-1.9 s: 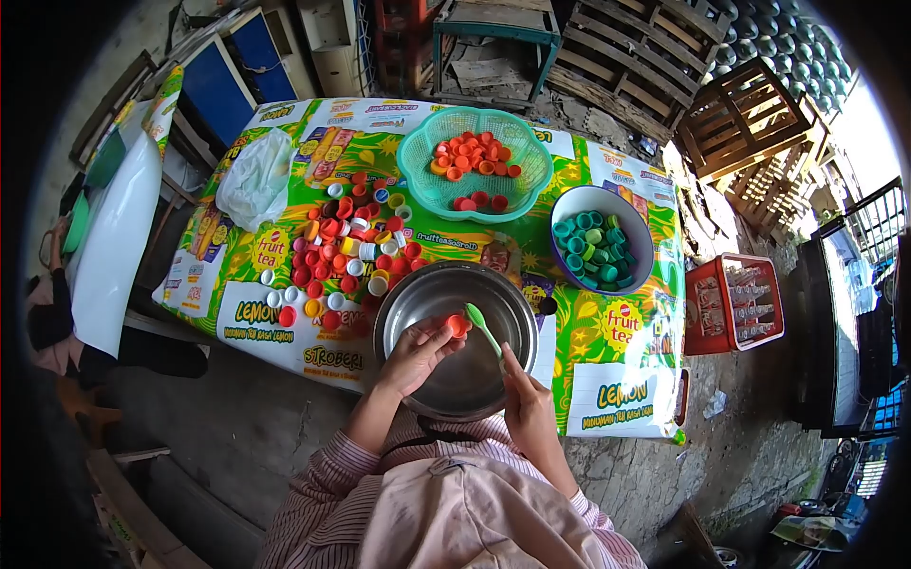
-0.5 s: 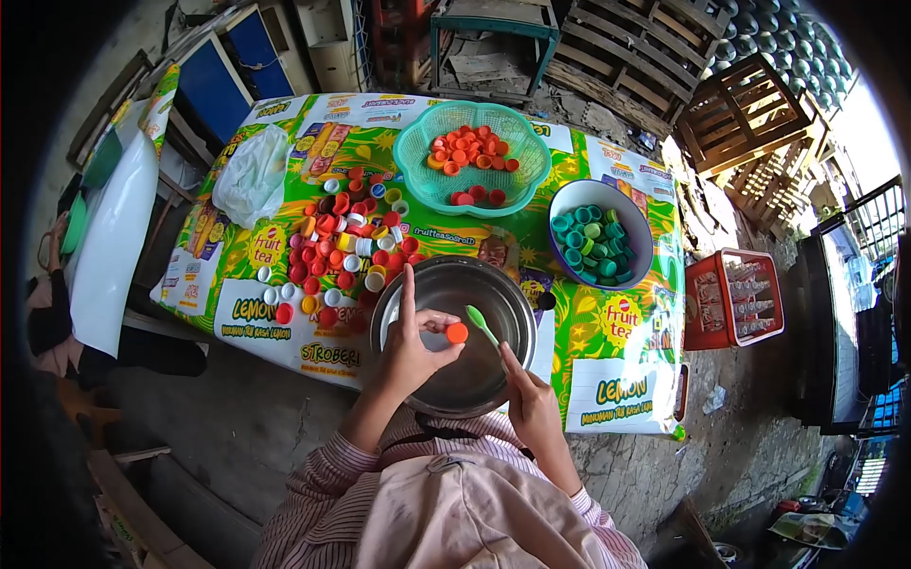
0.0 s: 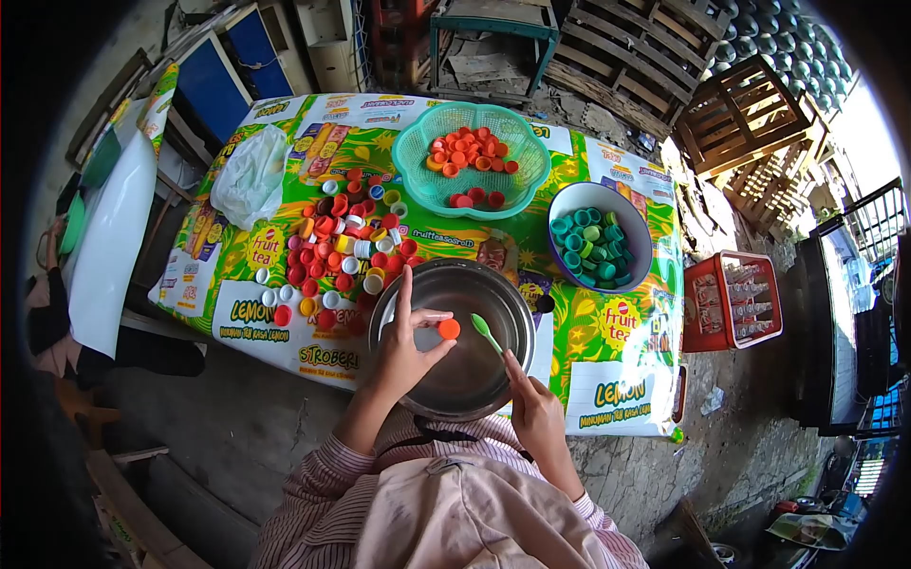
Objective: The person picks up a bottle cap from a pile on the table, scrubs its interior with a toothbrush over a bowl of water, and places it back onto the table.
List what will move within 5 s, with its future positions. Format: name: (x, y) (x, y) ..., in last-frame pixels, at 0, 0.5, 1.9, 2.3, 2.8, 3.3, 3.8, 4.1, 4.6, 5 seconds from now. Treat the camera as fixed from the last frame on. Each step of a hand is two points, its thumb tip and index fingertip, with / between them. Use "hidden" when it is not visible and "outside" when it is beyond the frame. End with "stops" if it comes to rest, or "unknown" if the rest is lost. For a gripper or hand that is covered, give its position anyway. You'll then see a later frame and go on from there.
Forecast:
green toothbrush: (492, 341) (498, 345) (496, 353) (500, 350) (495, 348) (492, 347) (494, 349) (494, 351) (510, 343) (514, 341)
red bottle cap: hidden hidden hidden (371, 210) (428, 234) (415, 209) stops
orange bottle cap: hidden hidden hidden hidden hidden hidden hidden hidden (429, 303) (449, 337)
left hand: (453, 342)/(407, 267) (450, 339)/(451, 327) (403, 224)/(387, 209) (381, 203)/(374, 202) (423, 235)/(428, 225) (363, 238)/(362, 228) (362, 233)/(364, 224) (370, 222)/(373, 218) (429, 316)/(424, 253) (448, 345)/(457, 281)
right hand: (515, 392)/(510, 352) (515, 387)/(513, 351) (511, 397)/(515, 359) (511, 394)/(518, 357) (507, 391)/(513, 354) (506, 389)/(510, 351) (508, 391)/(512, 353) (509, 391)/(513, 353) (513, 388)/(523, 349) (515, 385)/(528, 349)

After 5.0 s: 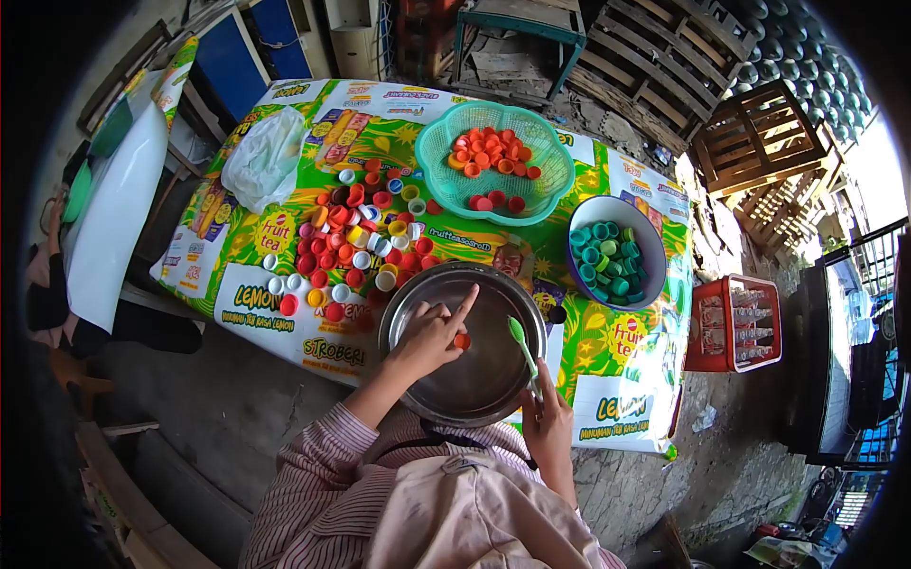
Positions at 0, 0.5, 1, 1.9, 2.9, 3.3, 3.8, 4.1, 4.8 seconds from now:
green toothbrush: (527, 351) (522, 353) (511, 341) (489, 352) (504, 344) (509, 346) (506, 350) (517, 351) (513, 342)
orange bottle cap: (461, 341) (466, 327) (477, 330) (467, 319) (480, 340) (487, 344) (487, 349) (484, 341) (474, 335)
left hand: (458, 349)/(474, 287) (461, 333)/(460, 331) (462, 328)/(480, 326) (449, 322)/(467, 318) (472, 337)/(476, 305) (482, 345)/(473, 296) (484, 349)/(474, 295) (480, 347)/(470, 294) (471, 343)/(446, 273)
right hand: (524, 395)/(540, 361) (526, 397)/(538, 360) (527, 390)/(526, 354) (507, 399)/(505, 362) (517, 395)/(520, 353) (528, 396)/(527, 354) (526, 399)/(523, 358) (531, 398)/(535, 358) (528, 392)/(532, 353)

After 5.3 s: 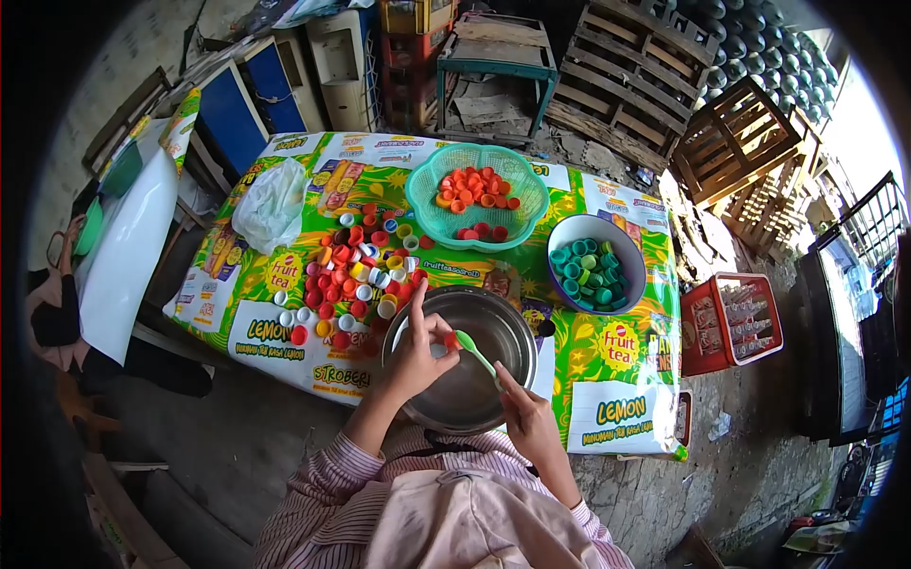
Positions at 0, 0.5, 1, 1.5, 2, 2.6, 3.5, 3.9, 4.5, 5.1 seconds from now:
green toothbrush: (481, 357) (478, 359) (491, 350) (494, 350) (494, 351) (493, 365) (504, 358) stops
orange bottle cap: (451, 340) (452, 340) (458, 341) (460, 343) (459, 343) (457, 339) (458, 339) (454, 187) hidden hidden
orange bottle cap: hidden hidden hidden hidden hidden hidden hidden hidden (339, 274) (382, 286)
left hand: (457, 349)/(423, 279) (454, 344)/(422, 276) (454, 345)/(428, 289) (453, 347)/(430, 291) (455, 349)/(437, 294) (455, 345)/(436, 290) (457, 343)/(463, 328) (463, 186)/(433, 155) (334, 276)/(334, 269) (383, 301)/(377, 290)
right hand: (507, 404)/(500, 363) (508, 401)/(502, 360) (510, 404)/(506, 359) (512, 398)/(510, 358) (515, 398)/(513, 358) (520, 409)/(513, 369) (517, 403)/(519, 362) stops

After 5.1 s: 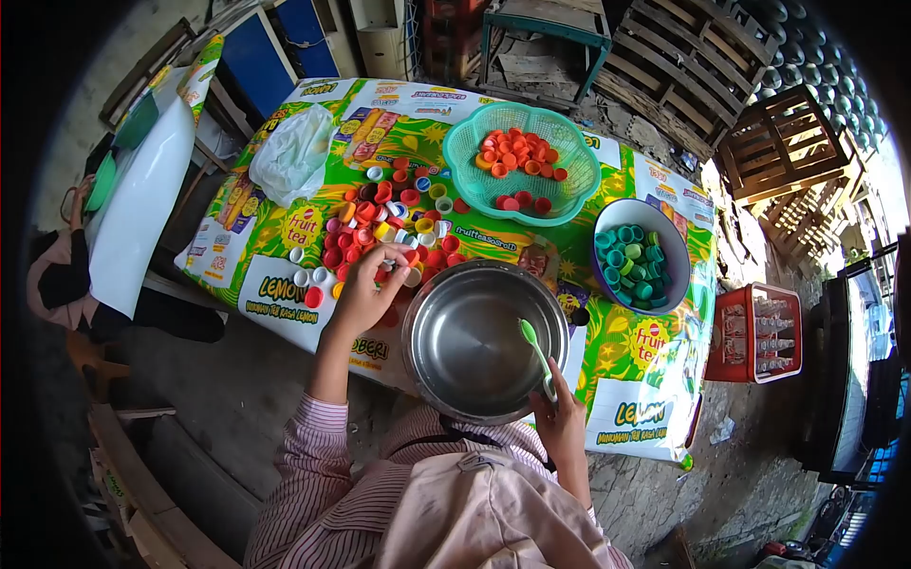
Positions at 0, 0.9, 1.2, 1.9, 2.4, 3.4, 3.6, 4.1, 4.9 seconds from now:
green toothbrush: (539, 354) (570, 353) (515, 351) (524, 345) (512, 346) (521, 344) (524, 346) (521, 342) (530, 342)
orange bottle cap: (408, 257) (488, 331) (490, 323) (489, 329) (486, 328) (491, 327) (486, 328) (495, 330) (488, 323)
left hand: (409, 274)/(403, 261) (488, 334)/(486, 334) (478, 322)/(491, 327) (473, 324)/(491, 326) (478, 328)/(490, 326) (488, 330)/(494, 320) (485, 330)/(492, 315) (497, 338)/(496, 300) (489, 330)/(483, 297)
right hand: (535, 398)/(552, 360) (553, 398)/(577, 361) (533, 401)/(531, 363) (535, 398)/(538, 359) (524, 395)/(527, 356) (538, 398)/(536, 354) (544, 398)/(540, 355) stops

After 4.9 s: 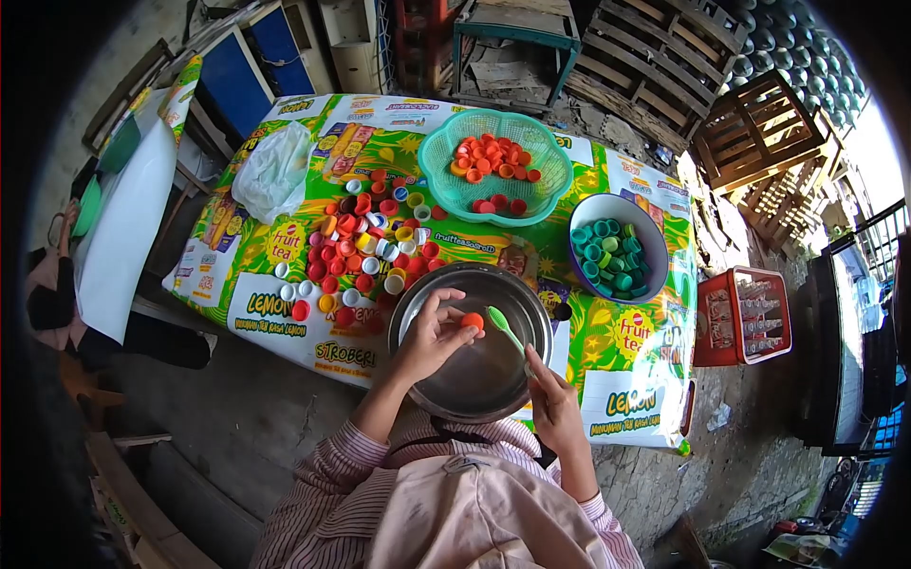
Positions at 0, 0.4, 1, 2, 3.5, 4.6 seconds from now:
green toothbrush: (512, 337) (497, 341) (496, 336) (518, 355) (513, 359) (511, 359)
orange bottle cap: (471, 323) (471, 322) (473, 325) (478, 174) stops
left hand: (472, 329)/(464, 297) (458, 326)/(467, 309) (461, 329)/(467, 314) (471, 176)/(469, 163) (355, 275)/(347, 258) (352, 267)/(342, 263)
right hand: (531, 386)/(527, 346) (521, 388)/(517, 348) (514, 386)/(513, 345) (533, 396)/(533, 361) (518, 402)/(525, 363) (517, 402)/(525, 363)

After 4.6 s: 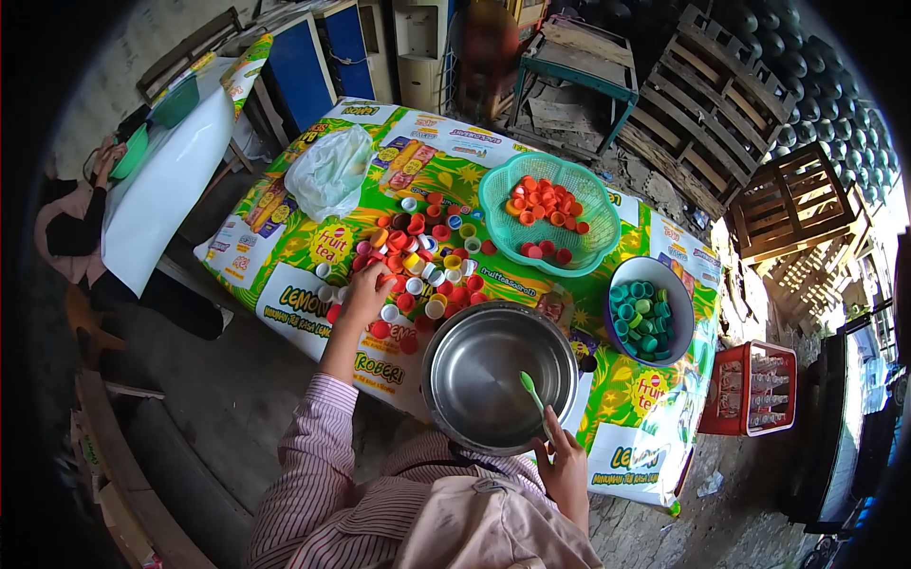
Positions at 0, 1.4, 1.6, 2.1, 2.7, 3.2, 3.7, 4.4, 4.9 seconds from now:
green toothbrush: (537, 401) (540, 400) (540, 400) (542, 400) (539, 400) (543, 395) (534, 388) (531, 374) (537, 371)
orange bottle cap: (384, 279) (490, 363) (490, 365) (496, 371) (502, 378) (506, 375) (513, 373) (516, 368) (513, 364)
left hand: (397, 284)/(387, 278) (491, 373)/(502, 345) (493, 377)/(504, 346) (505, 375)/(501, 370) (503, 386)/(499, 378) (509, 373)/(511, 363) (505, 371)/(512, 362) (510, 364)/(517, 359) (503, 363)/(513, 355)
right hand: (535, 442)/(550, 407) (535, 442)/(553, 406) (536, 445)/(553, 407) (533, 442)/(553, 406) (539, 445)/(552, 407) (548, 441)/(556, 403) (542, 432)/(548, 397) (539, 428)/(546, 388) (536, 420)/(547, 384)

